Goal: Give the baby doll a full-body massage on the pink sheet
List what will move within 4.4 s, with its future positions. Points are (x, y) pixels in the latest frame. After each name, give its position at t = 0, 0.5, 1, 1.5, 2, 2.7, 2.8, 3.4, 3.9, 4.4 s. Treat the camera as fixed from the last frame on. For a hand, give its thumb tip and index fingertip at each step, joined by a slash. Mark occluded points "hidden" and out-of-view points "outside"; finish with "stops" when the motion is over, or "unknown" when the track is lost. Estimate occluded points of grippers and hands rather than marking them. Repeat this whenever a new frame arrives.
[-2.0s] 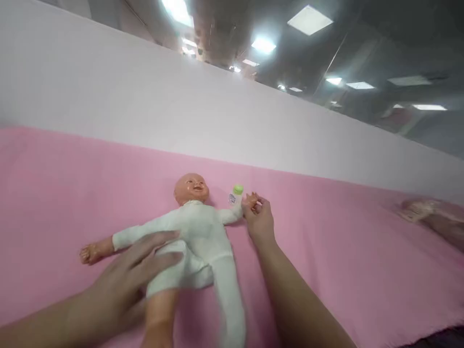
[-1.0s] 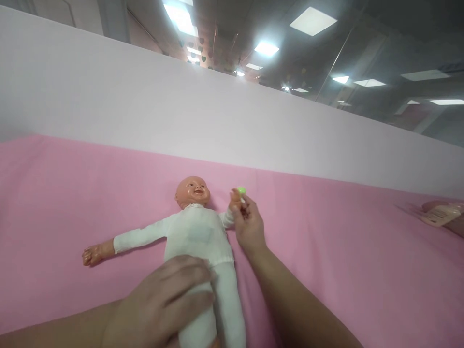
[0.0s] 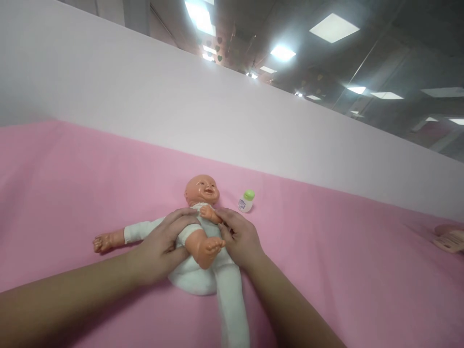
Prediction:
left hand: (190, 243)/(203, 223) (194, 269)/(202, 241) (200, 339)/(232, 322) (188, 245)/(200, 227) (193, 270)/(207, 244) (193, 286)/(218, 276) (189, 270)/(212, 259) (191, 246)/(208, 230) (205, 329)/(232, 309) (192, 299)/(223, 297)
right hand: (224, 227)/(215, 212) (247, 209)/(254, 197) (255, 213)/(266, 208) (225, 224)/(222, 213) (236, 217)/(239, 201) (257, 210)/(269, 206) (257, 209)/(270, 202) (223, 230)/(214, 217) (259, 208)/(261, 204) (257, 212)/(269, 206)

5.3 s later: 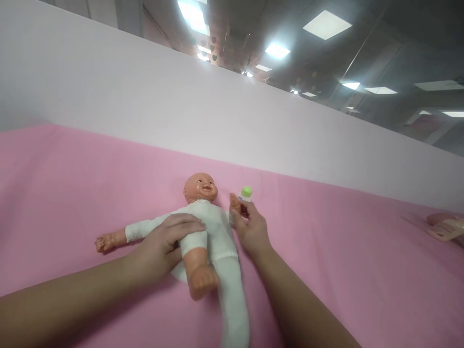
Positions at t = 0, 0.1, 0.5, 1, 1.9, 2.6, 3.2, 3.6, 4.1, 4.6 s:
baby doll with white cloth body: (205, 236) (205, 235) (204, 236) (203, 231) (194, 231) stops
left hand: (191, 243)/(205, 229) (193, 256)/(213, 243) (198, 323)/(219, 326) (183, 250)/(200, 238) (170, 216)/(168, 222) (175, 217)/(170, 223) (175, 221)/(183, 216) (175, 223)/(189, 223) (173, 224)/(197, 194) (191, 222)/(211, 209)
right hand: (234, 212)/(235, 205) (248, 205)/(251, 200) (254, 213)/(261, 205) (227, 239)/(213, 220) (160, 336)/(149, 316) (219, 242)/(211, 227) (211, 252)/(205, 230) (216, 241)/(209, 222) (209, 236)/(204, 231) (210, 234)/(202, 230)

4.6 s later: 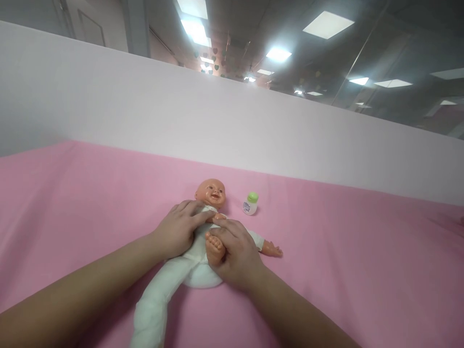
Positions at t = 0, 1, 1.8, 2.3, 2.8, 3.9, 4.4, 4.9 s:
left hand: (197, 230)/(217, 216) (166, 193)/(164, 194) (201, 228)/(212, 216) unknown
right hand: (215, 243)/(207, 238) outside (203, 282)/(203, 259) outside/(179, 346) outside (186, 318)/(198, 276) outside outside

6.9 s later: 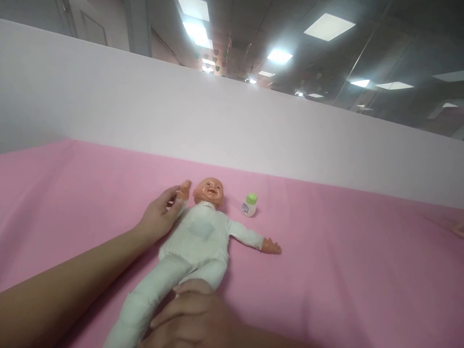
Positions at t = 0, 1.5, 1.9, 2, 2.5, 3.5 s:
left hand: (184, 201)/(183, 189) (165, 190)/(163, 191) (174, 193)/(171, 186) (184, 201)/(184, 190) (195, 216)/(202, 204) (166, 194)/(166, 196)

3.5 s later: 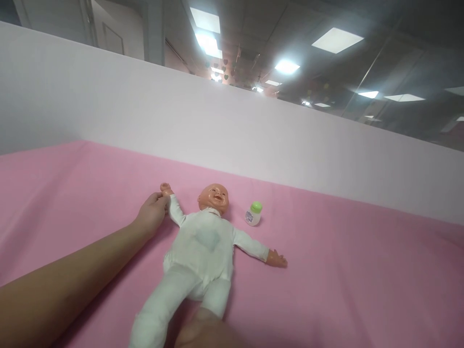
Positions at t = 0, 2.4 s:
left hand: (170, 198)/(170, 200) (164, 200)/(159, 192)

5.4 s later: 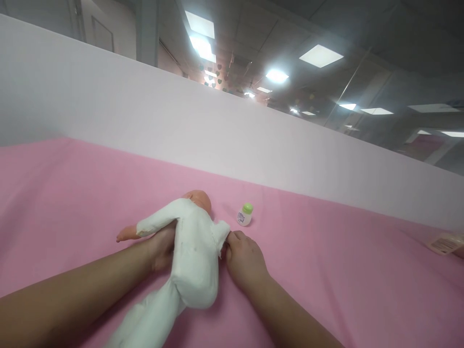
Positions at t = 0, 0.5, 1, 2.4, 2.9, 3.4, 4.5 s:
baby doll with white cloth body: (196, 251) (216, 253) (213, 248) (203, 230) (202, 229) (204, 228) (203, 236)
right hand: (233, 250)/(226, 250) (240, 252)/(237, 247) (237, 248)/(231, 242) (205, 273)/(216, 227) (208, 266)/(217, 227) (209, 263)/(207, 247) (209, 262)/(209, 266)

